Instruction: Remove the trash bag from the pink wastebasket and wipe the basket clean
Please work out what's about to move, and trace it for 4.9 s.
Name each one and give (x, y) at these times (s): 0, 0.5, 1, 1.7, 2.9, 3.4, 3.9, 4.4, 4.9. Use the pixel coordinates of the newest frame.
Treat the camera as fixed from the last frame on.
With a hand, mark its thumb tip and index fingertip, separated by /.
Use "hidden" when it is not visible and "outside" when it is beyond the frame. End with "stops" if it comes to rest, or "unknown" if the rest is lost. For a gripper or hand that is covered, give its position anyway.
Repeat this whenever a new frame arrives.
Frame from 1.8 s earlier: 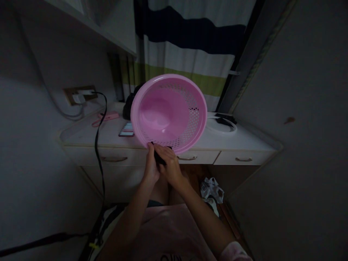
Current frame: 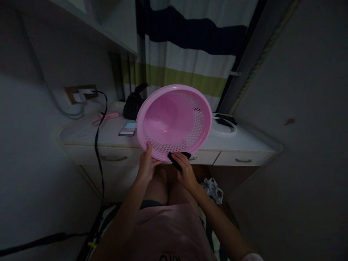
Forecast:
pink plastic wastebasket: (173, 123) (170, 119) (166, 116) (159, 117) (166, 115) (160, 113) (166, 115) (174, 125) (177, 124)
black wiping cloth: (177, 159) (174, 157) (169, 157) (171, 157) (168, 156) (157, 157) (160, 156) (182, 159) (170, 162)
left hand: (150, 143)/(157, 143) (150, 141)/(159, 142) (154, 147)/(158, 148) (149, 147)/(161, 144) (154, 146)/(164, 145) (142, 148)/(155, 147) (147, 147)/(158, 147) (151, 147)/(158, 146) (157, 145)/(163, 147)
right hand: (180, 171)/(170, 155) (175, 165)/(167, 153) (168, 161)/(163, 152) (173, 165)/(165, 153) (175, 165)/(167, 152) (164, 163)/(154, 154) (161, 159)/(154, 152) (187, 167)/(177, 158) (174, 170)/(168, 157)

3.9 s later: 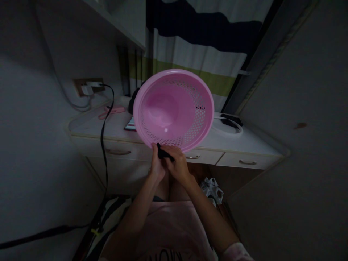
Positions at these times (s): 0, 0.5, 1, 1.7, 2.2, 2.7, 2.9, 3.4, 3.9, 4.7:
pink plastic wastebasket: (172, 112) (179, 123) (183, 121) (177, 114) (180, 118) (182, 122) (183, 122) (184, 121) (186, 126) (186, 122)
black wiping cloth: (165, 153) (186, 157) (174, 159) (210, 134) (216, 121) (208, 139) (210, 138) (214, 126) (218, 123) (179, 157)
left hand: (152, 143)/(163, 144) (156, 144)/(163, 143) (162, 142)/(168, 143) (165, 141)/(169, 141) (168, 146)/(168, 144) (170, 146)/(171, 146) (172, 147)/(174, 147) (174, 147)/(177, 148) (176, 150)/(177, 151) (172, 145)/(173, 146)
right hand: (166, 156)/(159, 148) (191, 166)/(181, 155) (178, 168)/(172, 154) (214, 140)/(209, 130) (218, 126)/(214, 117) (209, 141)/(206, 135) (210, 140)/(207, 134) (214, 130)/(210, 124) (218, 127)/(214, 122) (180, 160)/(175, 153)

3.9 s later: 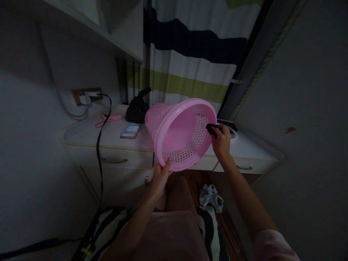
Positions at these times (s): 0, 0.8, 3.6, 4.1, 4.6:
black wiping cloth: (213, 130) (175, 164) (152, 147) (160, 122) (163, 167)
right hand: (213, 134)/(209, 128) (176, 167)/(171, 160) (149, 148)/(153, 133) (154, 124)/(163, 110) (165, 174)/(158, 159)

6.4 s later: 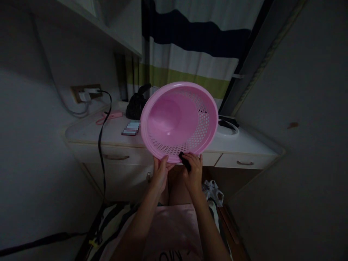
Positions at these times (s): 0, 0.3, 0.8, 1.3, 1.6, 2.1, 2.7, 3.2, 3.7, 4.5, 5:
black wiping cloth: (185, 161) (180, 162) (216, 137) (215, 124) (207, 146) (209, 143) (194, 157) (174, 163) (166, 162) (196, 156) (211, 143)
left hand: (167, 155)/(160, 148) (168, 155)/(161, 147) (165, 154)/(156, 145) (170, 155)/(160, 146) (171, 156)/(161, 146) (168, 155)/(158, 146) (169, 155)/(159, 147) (167, 153)/(162, 146) (159, 151)/(161, 146) (156, 150)/(154, 145) (157, 148)/(155, 144)
right hand: (187, 168)/(181, 156) (183, 171)/(175, 157) (217, 141)/(215, 131) (215, 129)/(213, 120) (205, 147)/(206, 142) (206, 145)/(206, 138) (192, 158)/(193, 152) (171, 165)/(171, 155) (169, 168)/(162, 153) (202, 166)/(192, 152) (211, 150)/(207, 138)

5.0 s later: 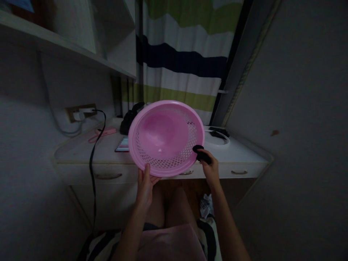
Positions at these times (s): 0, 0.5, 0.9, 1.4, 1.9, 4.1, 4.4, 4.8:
pink plastic wastebasket: (166, 138) (164, 130) (166, 133) (163, 135) (167, 137) (170, 136) (168, 133) (166, 133)
black wiping cloth: (202, 154) (191, 159) (184, 168) (180, 172) (207, 147) (172, 181) (161, 179) (178, 176)
left hand: (149, 163)/(148, 159) (150, 166)/(149, 159) (152, 166)/(155, 162) (160, 162)/(167, 160) (158, 165)/(156, 158) (153, 167)/(166, 165) (150, 169)/(161, 166) (149, 167)/(163, 160)
right hand: (202, 161)/(197, 150) (190, 166)/(188, 156) (182, 173)/(182, 163) (178, 177)/(177, 167) (205, 151)/(204, 140) (177, 189)/(167, 173) (166, 187)/(155, 172) (182, 182)/(173, 171)

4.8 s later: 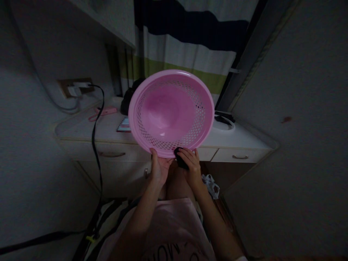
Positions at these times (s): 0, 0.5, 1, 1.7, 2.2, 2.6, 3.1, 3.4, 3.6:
pink plastic wastebasket: (171, 114) (173, 116) (173, 118) (170, 119) (171, 120) (175, 123) stops
black wiping cloth: (181, 158) (168, 160) (183, 160) (177, 161) (234, 122) (211, 101) (214, 114) (207, 136) (198, 147)
left hand: (152, 147)/(166, 142) (152, 149)/(165, 146) (156, 147)/(160, 145) (158, 146)/(165, 144) (158, 148)/(158, 142) (161, 150)/(161, 144) stops
right hand: (185, 163)/(176, 153) (173, 166)/(163, 153) (184, 162)/(178, 154) (175, 163)/(173, 155) (230, 126)/(245, 110) (209, 105)/(211, 87) (210, 121)/(217, 105) (201, 140)/(208, 133) (194, 146)/(198, 147)

